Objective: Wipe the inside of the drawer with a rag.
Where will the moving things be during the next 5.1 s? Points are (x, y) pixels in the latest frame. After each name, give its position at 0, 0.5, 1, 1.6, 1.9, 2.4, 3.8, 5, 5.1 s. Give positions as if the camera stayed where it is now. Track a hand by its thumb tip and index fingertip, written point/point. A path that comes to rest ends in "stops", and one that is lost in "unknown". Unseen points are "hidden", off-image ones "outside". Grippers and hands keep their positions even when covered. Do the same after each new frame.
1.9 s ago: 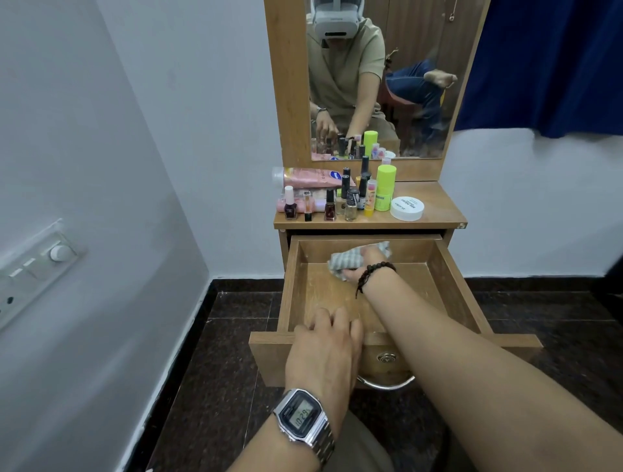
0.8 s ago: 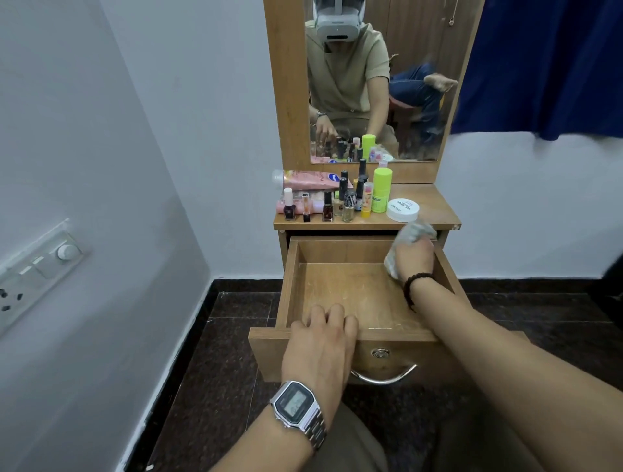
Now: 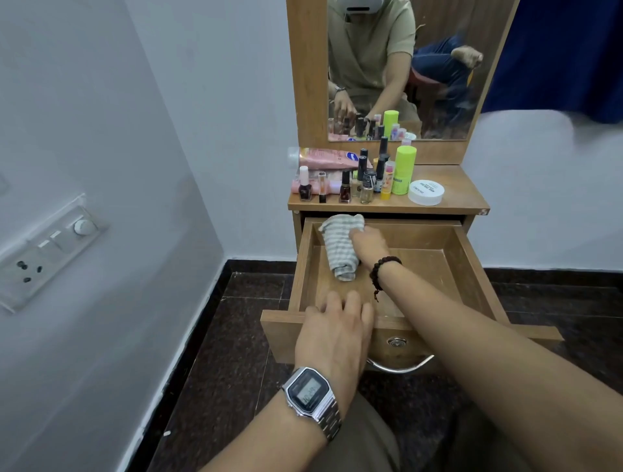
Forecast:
grey and white checked rag: (341, 245) (321, 279) (310, 280) (314, 295) (316, 285) (314, 279) (376, 291) (419, 292) (415, 287)
left hand: (357, 317)/(359, 308) (358, 324)/(360, 306) (357, 326)/(357, 307) (355, 331)/(356, 305) (354, 325)/(357, 307) (354, 326)/(358, 300) (325, 293)/(321, 295) (326, 294)/(317, 314) (326, 294)/(317, 315)
right hand: (353, 232)/(348, 239) (327, 285)/(311, 275) (312, 298)/(308, 285) (314, 309)/(307, 303) (318, 279)/(314, 277) (314, 290)/(315, 278) (402, 295)/(383, 281) (439, 312)/(453, 300) (430, 290)/(429, 273)

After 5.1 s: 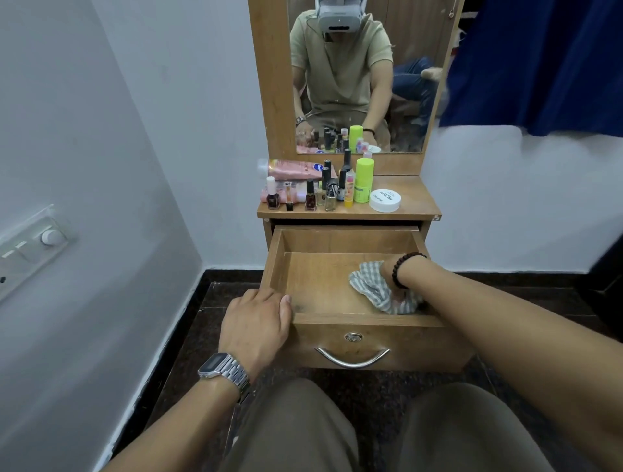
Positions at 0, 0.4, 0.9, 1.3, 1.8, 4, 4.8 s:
grey and white checked rag: (377, 288) (342, 282) (370, 256) (311, 285) (333, 310) (296, 238) (365, 283)
left hand: (286, 294)/(280, 315) (286, 294)/(281, 313) (290, 294)/(283, 317) (290, 300)/(283, 321) (287, 295)/(284, 298) (283, 297)/(280, 280) (285, 297)/(281, 289)
right hand: (390, 290)/(390, 275) (369, 278)/(352, 259) (372, 276)/(373, 259) (333, 290)/(324, 266) (299, 307)/(299, 314) (313, 234)/(314, 233) (385, 283)/(378, 287)

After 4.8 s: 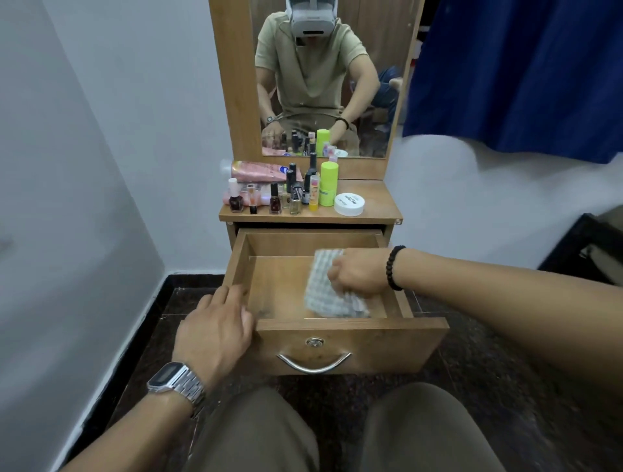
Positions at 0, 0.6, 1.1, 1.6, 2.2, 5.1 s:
grey and white checked rag: (329, 288) (365, 289) (370, 310) (359, 270) (370, 313) (257, 288)
left hand: (244, 305)/(241, 296) (246, 304)/(244, 305) (246, 305)/(243, 308) (246, 305)/(243, 312) (287, 322)/(280, 330) (302, 328)/(277, 331)
right hand: (348, 287)/(342, 292) (372, 274)/(372, 270) (379, 313)/(373, 294) (367, 275)/(373, 266) (381, 305)/(378, 309) (251, 279)/(252, 274)

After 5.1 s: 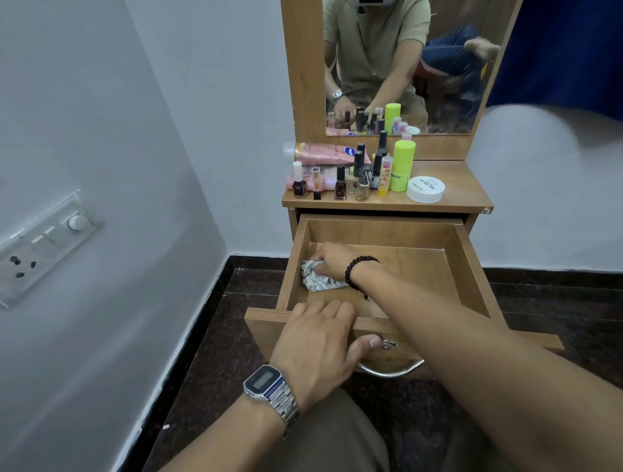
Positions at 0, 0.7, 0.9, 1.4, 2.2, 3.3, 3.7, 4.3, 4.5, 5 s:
grey and white checked rag: (318, 277) (313, 301) (319, 288) (314, 282) (334, 292) (300, 290) (358, 289) (343, 255) (326, 253) (394, 308)
left hand: (377, 332)/(346, 330) (379, 338)/(351, 325) (380, 342)/(352, 326) (379, 337)/(348, 325) (379, 340)/(351, 325) (381, 345)/(357, 325) (380, 344)/(351, 332) (383, 346)/(351, 331) (379, 344)/(347, 332) (379, 350)/(354, 324)
right hand: (313, 268)/(313, 263) (315, 298)/(315, 305) (324, 277)/(321, 291) (310, 281)/(330, 291) (346, 303)/(340, 296) (303, 300)/(309, 303) (369, 288)/(358, 274) (354, 269)/(339, 253) (331, 263)/(314, 254) (385, 295)/(372, 310)

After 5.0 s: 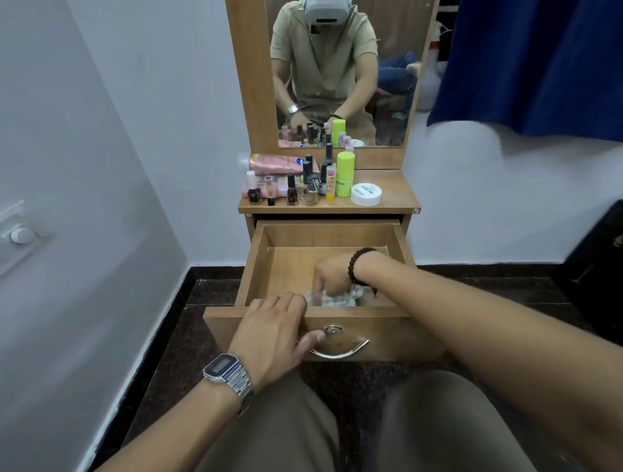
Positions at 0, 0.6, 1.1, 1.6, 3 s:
grey and white checked rag: (341, 298) (409, 255) (395, 233) (406, 298) (297, 255)
left hand: (324, 331)/(304, 313) (317, 333)/(303, 313) (319, 327)/(304, 310) (318, 328)/(303, 311) (333, 349)/(319, 306)
right hand: (332, 287)/(323, 301) (407, 294)/(403, 287) (386, 277)/(380, 256) (381, 292)/(385, 290) (304, 239)/(296, 241)

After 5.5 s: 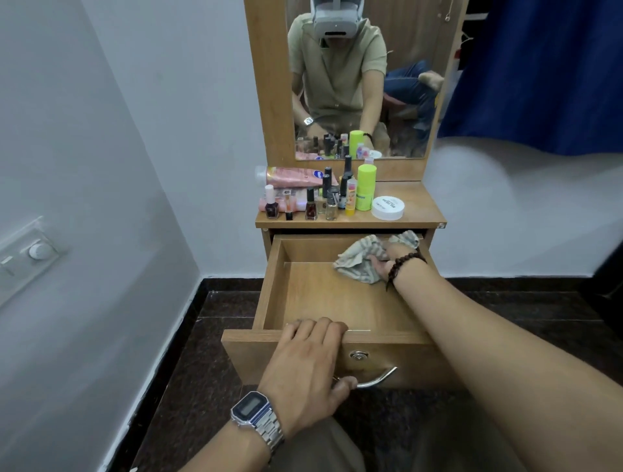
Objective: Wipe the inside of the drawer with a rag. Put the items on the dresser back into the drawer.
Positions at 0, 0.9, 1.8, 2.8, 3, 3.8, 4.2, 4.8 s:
grey and white checked rag: (366, 256) (417, 297) (497, 89) (400, 183) (412, 184) stops
pink Nivea lotion tube: (292, 177) (292, 177) (292, 177) (292, 177) (292, 177) (292, 177) (298, 178) (237, 113)
left hand: (361, 377)/(347, 331) (363, 316)/(371, 303) (366, 382)/(370, 314) (342, 446)/(344, 364) (356, 389)/(370, 317) (276, 169)/(280, 153) (284, 186)/(287, 171) (231, 143)/(222, 127)
right hand: (379, 245)/(379, 246) (457, 236)/(436, 242) (496, 111)/(494, 86) (404, 184)/(411, 171) (404, 219)/(411, 193) (379, 292)/(379, 259) (379, 292)/(377, 267) (379, 294)/(374, 276)

